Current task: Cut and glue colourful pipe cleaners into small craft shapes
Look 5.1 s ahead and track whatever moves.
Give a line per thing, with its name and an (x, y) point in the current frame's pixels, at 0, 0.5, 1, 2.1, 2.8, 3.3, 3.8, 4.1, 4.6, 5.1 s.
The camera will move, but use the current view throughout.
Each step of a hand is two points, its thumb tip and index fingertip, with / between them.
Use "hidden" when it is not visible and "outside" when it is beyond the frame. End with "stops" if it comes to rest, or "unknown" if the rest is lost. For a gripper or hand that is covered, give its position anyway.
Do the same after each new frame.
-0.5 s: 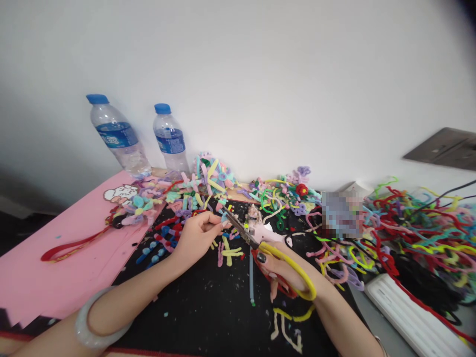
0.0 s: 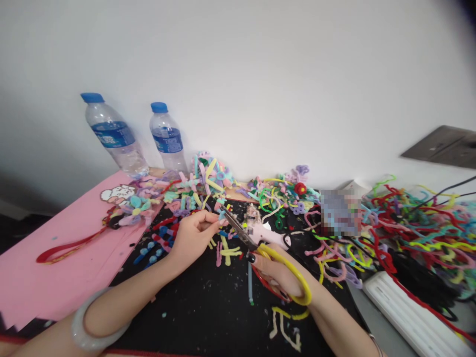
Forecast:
scissors with red and yellow handles: (262, 255) (286, 200) (281, 200) stops
light blue pipe cleaner piece: (222, 216) (220, 212) (224, 219) (230, 233) (231, 234) (218, 214) (212, 206) (219, 213) (221, 226) (226, 237)
pale yellow pipe cleaner piece: (231, 252) (231, 252) (231, 252) (231, 252) (231, 252) (231, 252) (234, 234) (248, 215) (232, 242) (231, 238)
left hand: (225, 222)/(220, 225) (223, 215)/(214, 220) (231, 224)/(220, 228) (229, 232)/(226, 242) (232, 231)/(223, 237) (221, 215)/(216, 224) (213, 207)/(213, 210) (220, 214)/(223, 207) (232, 228)/(240, 224) (234, 233)/(238, 221)
right hand: (246, 260)/(266, 273) (281, 206)/(292, 209) (235, 224)/(234, 230) (234, 236)/(236, 241) (242, 237)/(236, 244) (246, 224)/(242, 226) (249, 236)/(241, 240) (262, 221)/(253, 221) (245, 235)/(235, 242) (246, 231)/(236, 237)

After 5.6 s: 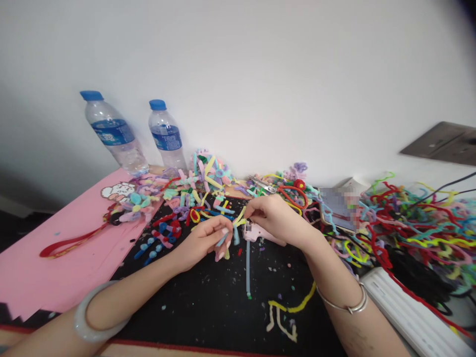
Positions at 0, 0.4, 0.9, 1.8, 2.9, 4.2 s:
light blue pipe cleaner piece: (230, 232) (223, 246) (228, 247) (237, 242) (228, 238) (239, 252)
pale yellow pipe cleaner piece: (239, 220) (233, 228) (235, 227) (244, 238) (239, 236) (245, 253)
left hand: (230, 227)/(231, 232) (233, 236)/(224, 235) (235, 236)/(229, 234) (233, 243)/(234, 252) (233, 234)/(227, 248) (239, 248)/(233, 261)
right hand: (254, 216)/(246, 221) (248, 221)/(243, 230) (240, 228)/(239, 235) (250, 239)/(254, 244) (245, 245)/(249, 250) (247, 242)/(248, 258)

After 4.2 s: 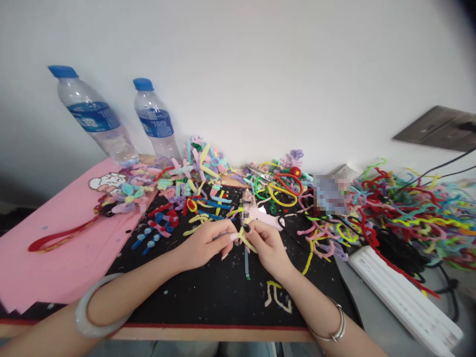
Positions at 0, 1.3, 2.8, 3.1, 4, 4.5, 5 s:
light blue pipe cleaner piece: (238, 238) (234, 219) (237, 237) (237, 242) (239, 243) (238, 250) (238, 249)
pale yellow pipe cleaner piece: (244, 238) (237, 218) (233, 217) (235, 218) (227, 225) (230, 243) (227, 248)
left hand: (238, 234)/(232, 246) (232, 219)/(235, 222) (236, 226)/(235, 230) (238, 229)/(238, 231) (234, 232)/(237, 224) (237, 237)/(233, 238) (240, 238)/(235, 242)
right hand: (245, 228)/(246, 243) (245, 228)/(249, 224) (240, 231)/(241, 248) (245, 230)/(245, 245) (246, 229)/(247, 245) (243, 232)/(246, 245) (241, 234)/(245, 239)

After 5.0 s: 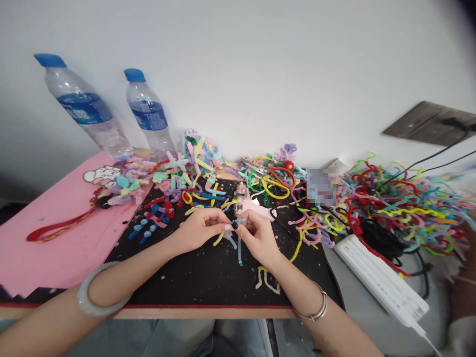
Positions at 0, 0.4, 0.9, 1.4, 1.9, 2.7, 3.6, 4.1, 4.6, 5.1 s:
light blue pipe cleaner piece: (231, 237) (233, 233) (234, 231) (229, 204) (235, 219) (234, 225) (233, 214) (233, 225) stops
pale yellow pipe cleaner piece: (221, 236) (222, 233) (228, 235) (228, 219) (234, 223) (233, 229) (236, 216) (234, 226) (230, 219) (231, 222)
left hand: (233, 227)/(228, 231) (232, 223)/(230, 221) (232, 225)/(232, 222) (227, 212)/(225, 206) (231, 223)/(230, 220) (229, 227)/(230, 223) (229, 221)/(229, 219) (230, 227)/(232, 227) (227, 220)/(222, 235) (227, 225)/(219, 237)
right hand: (234, 224)/(238, 228) (236, 222)/(241, 234) (242, 219)/(243, 226) (228, 231)/(231, 237) (246, 217)/(248, 231) (238, 220)/(238, 223) (235, 220)/(238, 217) (236, 218)/(240, 220) (237, 216)/(242, 223) (235, 219)/(241, 227)

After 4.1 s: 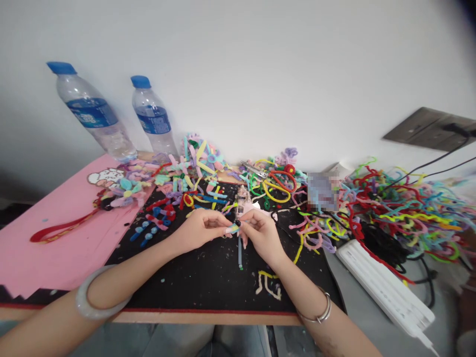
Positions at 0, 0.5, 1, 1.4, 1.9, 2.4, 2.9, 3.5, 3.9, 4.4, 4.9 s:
left hand: (231, 230)/(233, 230) (228, 224)/(223, 238) (228, 229)/(220, 240) (231, 228)/(224, 236) (229, 224)/(226, 234) (225, 222)/(218, 236) (229, 228)/(226, 232) (228, 236)/(226, 244) (226, 237)/(227, 249) (231, 232)/(225, 247) (228, 230)/(228, 235)
right hand: (237, 221)/(241, 224) (238, 219)/(242, 227) (236, 223)/(242, 230) (237, 221)/(241, 229) (238, 221)/(241, 231) (237, 219)/(241, 229) (234, 225)/(236, 235) (233, 231)/(237, 241) (231, 235)/(236, 241) (235, 228)/(245, 242) (235, 226)/(244, 239)

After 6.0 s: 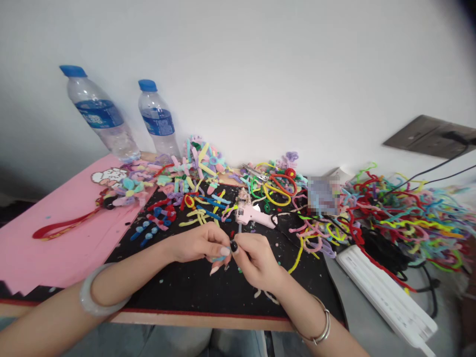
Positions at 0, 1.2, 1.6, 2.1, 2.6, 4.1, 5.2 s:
scissors with red and yellow handles: (269, 183) (269, 183) (269, 183) (269, 183) (269, 183) (280, 181) (250, 221)
light blue pipe cleaner piece: (222, 258) (225, 246) (227, 245) (235, 230) (230, 243) (222, 205) (216, 204)
left hand: (231, 253)/(223, 266) (233, 244)/(225, 259) (236, 244)/(227, 259) (229, 231)/(228, 239) (233, 238)/(226, 254) (223, 205)/(224, 202) (219, 205)/(223, 210)
right hand: (234, 248)/(243, 265) (233, 236)/(238, 249) (238, 235)/(240, 248) (236, 229)/(244, 242) (236, 234)/(246, 246) (292, 190)/(288, 180) (247, 230)/(258, 226)

